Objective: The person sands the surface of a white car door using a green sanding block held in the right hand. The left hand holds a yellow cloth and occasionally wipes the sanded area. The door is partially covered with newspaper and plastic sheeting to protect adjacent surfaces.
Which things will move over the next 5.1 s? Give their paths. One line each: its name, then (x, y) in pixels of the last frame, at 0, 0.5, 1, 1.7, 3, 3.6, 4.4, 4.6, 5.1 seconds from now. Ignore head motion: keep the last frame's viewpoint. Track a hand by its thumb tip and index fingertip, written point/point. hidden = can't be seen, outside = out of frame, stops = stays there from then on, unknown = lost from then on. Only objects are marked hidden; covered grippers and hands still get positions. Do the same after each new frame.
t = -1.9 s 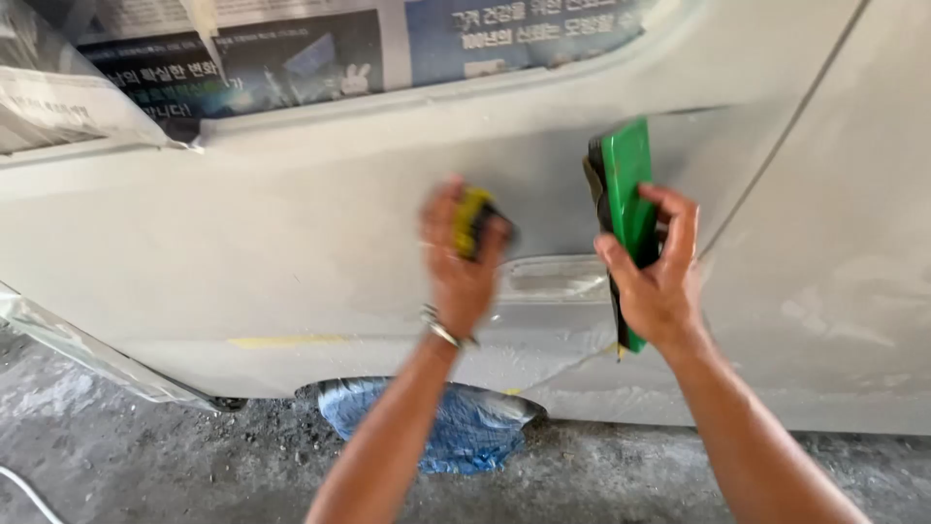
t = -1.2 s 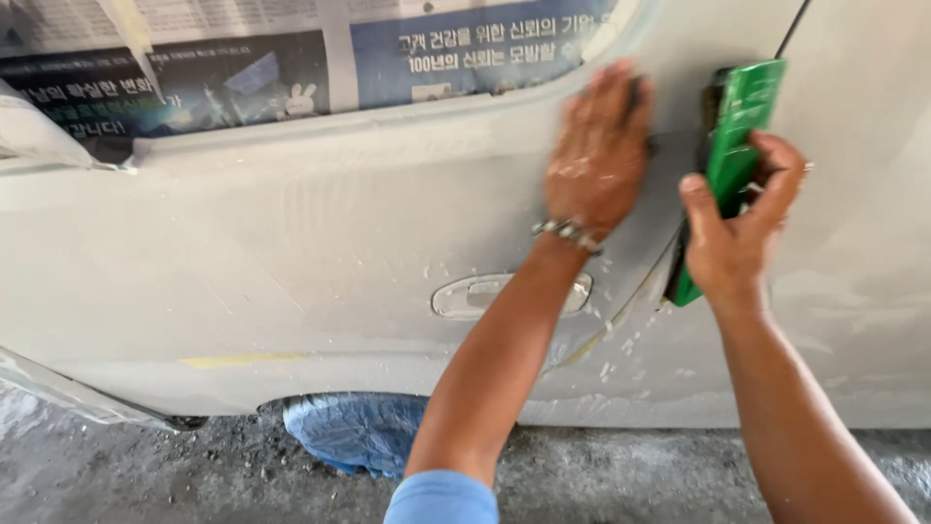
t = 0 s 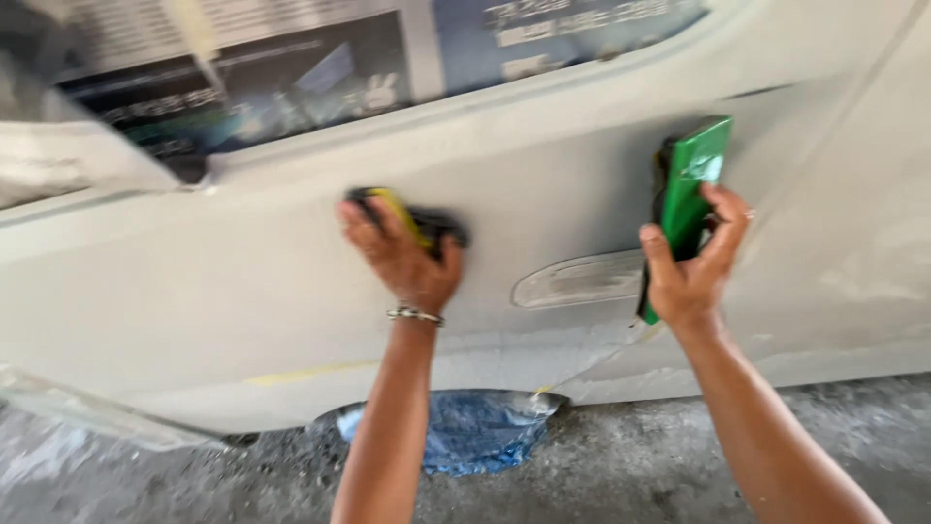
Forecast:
green sanding block: (684, 215) (837, 234) (720, 282) (702, 283) (666, 334) (671, 417) (689, 405) (742, 368) (762, 109)
yellow and dark gray cloth: (407, 221) (815, 127) (517, 229) (536, 251) (383, 293) (618, 390) (748, 381) (710, 137) outside
left hand: (447, 236)/(372, 199) (802, 146)/(853, 80) (528, 255)/(519, 213) (550, 272)/(527, 234) (414, 299)/(371, 280) (603, 371)/(621, 371) (759, 384)/(745, 362) (712, 172)/(741, 125) outside
right hand: (648, 228)/(712, 195) (804, 230)/(874, 207) (697, 281)/(750, 254) (677, 286)/(731, 258) (645, 329)/(685, 307) (672, 385)/(687, 378) (710, 383)/(688, 374) (750, 346)/(761, 329) (719, 114)/(826, 42)

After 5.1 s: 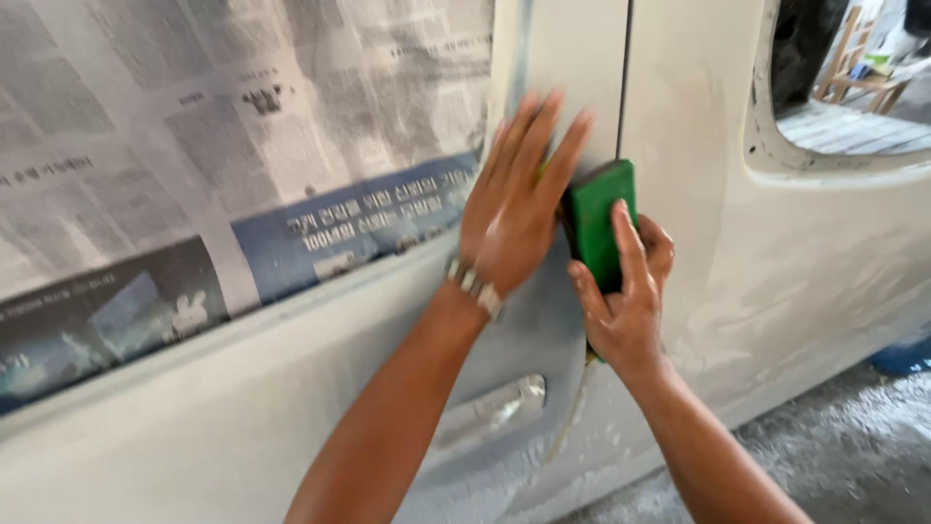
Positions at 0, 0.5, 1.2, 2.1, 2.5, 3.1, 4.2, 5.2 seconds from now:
green sanding block: (605, 255) (539, 203) outside outside outside (536, 148) (605, 110) (515, 273)
yellow and dark gray cloth: (550, 172) (477, 252) (500, 245) (491, 235) (495, 226) (477, 228) (483, 246) (469, 305)
left hand: (544, 178)/(583, 115) (489, 259)/(459, 187) (508, 253)/(491, 205) (499, 235)/(477, 190) (497, 222)/(474, 177) (469, 219)/(447, 175) (469, 220)/(459, 187) (480, 301)/(459, 272)
right hand: (576, 262)/(626, 206) (508, 225)/(527, 164) (514, 20)/outside outside outside (493, 157)/(506, 81) (553, 125)/(595, 50) (491, 260)/(496, 213)

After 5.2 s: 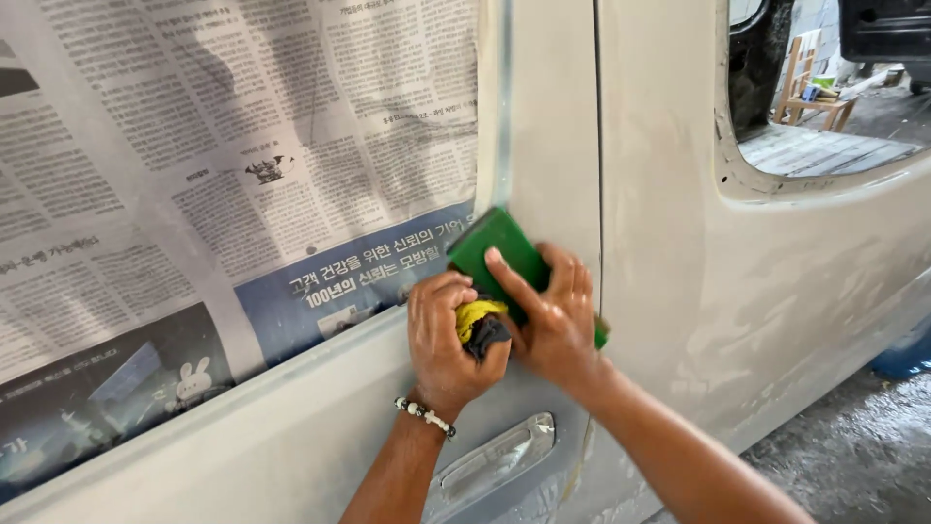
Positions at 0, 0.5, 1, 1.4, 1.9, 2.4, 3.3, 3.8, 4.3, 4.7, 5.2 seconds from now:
green sanding block: (524, 288) (559, 185) outside outside outside (559, 6) outside (603, 186) (599, 109) (561, 79) outside
yellow and dark gray cloth: (482, 325) (516, 266) (552, 151) (544, 138) (554, 127) (530, 128) (547, 71) (542, 110) (536, 153) (502, 158) (517, 182)
left hand: (492, 320)/(469, 292) (529, 279)/(515, 238) (551, 151)/(543, 101) (548, 122)/(531, 69) (562, 130)/(548, 95) (544, 114)/(533, 88) (551, 63)/(564, 13) outside (544, 131)/(544, 103) (507, 141)/(500, 121) (519, 165)/(509, 141)
right hand: (498, 278)/(501, 231) (518, 166)/(545, 96) outside unknown

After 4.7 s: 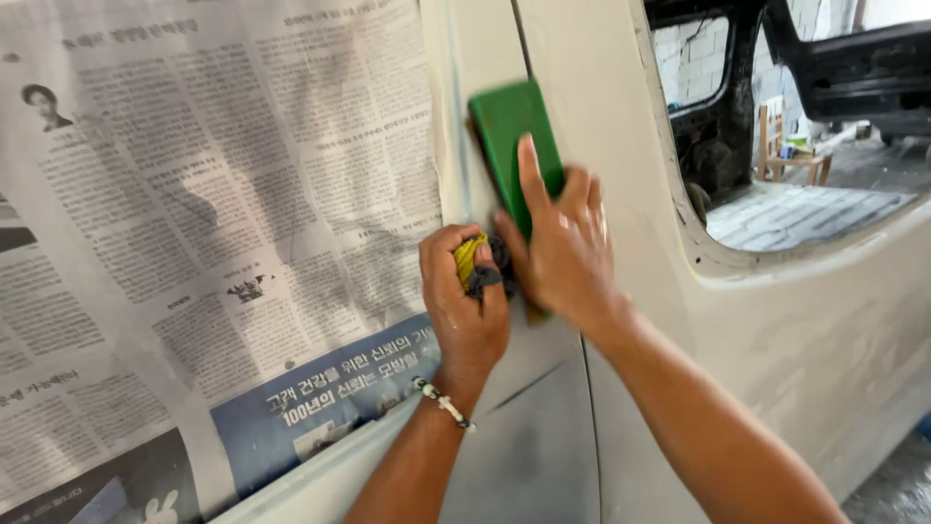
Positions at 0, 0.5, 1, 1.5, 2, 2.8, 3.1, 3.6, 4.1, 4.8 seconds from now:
green sanding block: (532, 189) (530, 109) (519, 121) (533, 221) (542, 195) (551, 246) (532, 85) (554, 284) (541, 228) (527, 87)
yellow and dark gray cloth: (483, 268) (500, 289) (497, 288) (494, 289) (504, 291) (495, 294) (510, 296) (491, 290) (490, 293) (503, 304)
left hand: (486, 252)/(477, 235) (501, 273)/(488, 252) (503, 273)/(487, 249) (508, 275)/(489, 249) (504, 277)/(489, 255) (501, 274)/(488, 253) (517, 278)/(498, 253) (506, 275)/(488, 252) (498, 271)/(480, 249) (507, 282)/(492, 262)
right hand: (503, 217)/(531, 140) (500, 125)/(537, 44) (495, 139)/(523, 52) (506, 249)/(527, 169) (512, 217)/(543, 132) (518, 260)/(551, 186) (498, 104)/(553, 41) (537, 318)/(564, 259) (521, 273)/(547, 199) (502, 144)/(533, 53)

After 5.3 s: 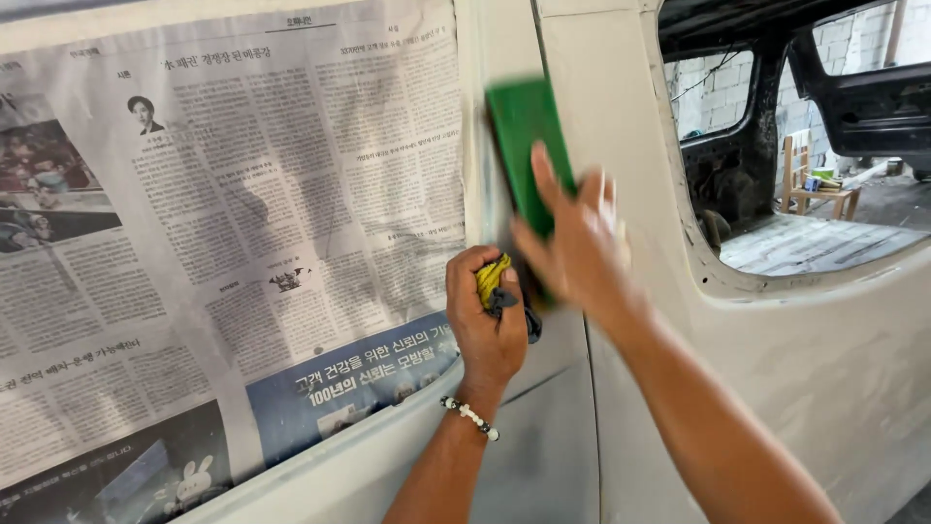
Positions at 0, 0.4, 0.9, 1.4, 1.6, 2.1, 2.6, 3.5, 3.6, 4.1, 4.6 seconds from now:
green sanding block: (540, 189) (543, 189) (543, 221) (576, 386) (570, 313) (606, 414) (643, 448) (665, 512) (666, 509) (723, 435) (715, 458)
yellow and dark gray cloth: (500, 291) (500, 290) (504, 293) (500, 290) (498, 289) (557, 294) (563, 109) (568, 450) (571, 438) (631, 209) (650, 289)
left hand: (508, 272)/(496, 254) (507, 271)/(495, 255) (509, 275)/(497, 257) (504, 272)/(492, 255) (495, 272)/(487, 254) (557, 284)/(551, 235) (589, 89)/(551, 4) (576, 445)/(572, 369) (581, 431)/(577, 360) (648, 195)/(624, 109) (640, 263)/(630, 208)
right hand: (514, 229)/(542, 148) (517, 228)/(545, 146) (521, 258)/(541, 180) (557, 429)/(571, 351) (552, 355)/(573, 281) (592, 456)/(610, 386) (638, 492)/(654, 422) outside/(666, 464) outside/(669, 464) (714, 460)/(729, 392) (714, 480)/(716, 420)

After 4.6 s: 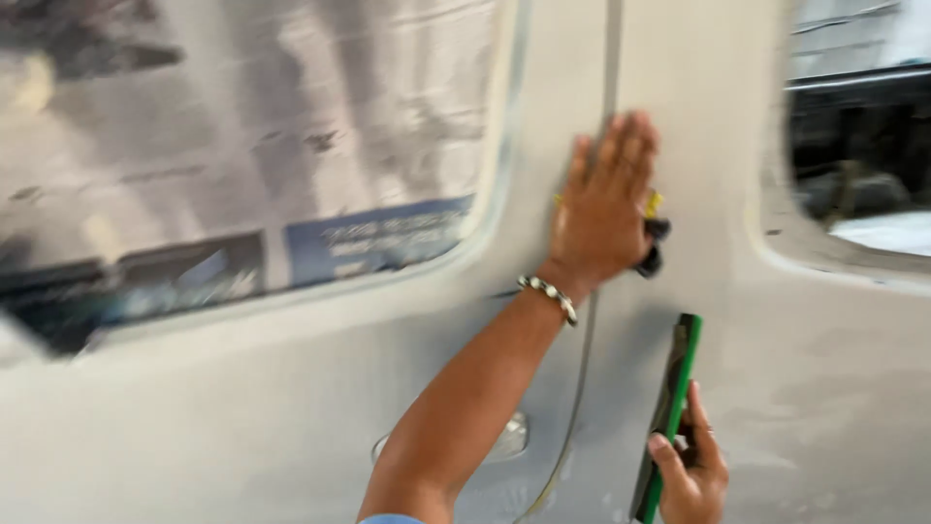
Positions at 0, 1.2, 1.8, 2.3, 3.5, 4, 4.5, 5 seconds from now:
green sanding block: (668, 422) (474, 334) (346, 362) (465, 336) (343, 375) (241, 409) (249, 400) (290, 387)
yellow and dark gray cloth: (644, 230) (253, 400) (278, 359) (283, 355) (196, 369) (151, 410) (73, 389) (86, 390)
left hand: (649, 199)/(651, 129) (266, 395)/(251, 354) (290, 351)/(288, 310) (295, 348)/(294, 313) (201, 355)/(206, 338) (164, 419)/(150, 395) (107, 372)/(69, 319) (108, 384)/(98, 331)
right hand: (654, 439)/(692, 392) (450, 338)/(498, 285) (356, 365)/(361, 317) (436, 325)/(471, 288) (331, 360)/(363, 331) (248, 403)/(257, 364) (239, 403)/(269, 353) (282, 371)/(310, 337)

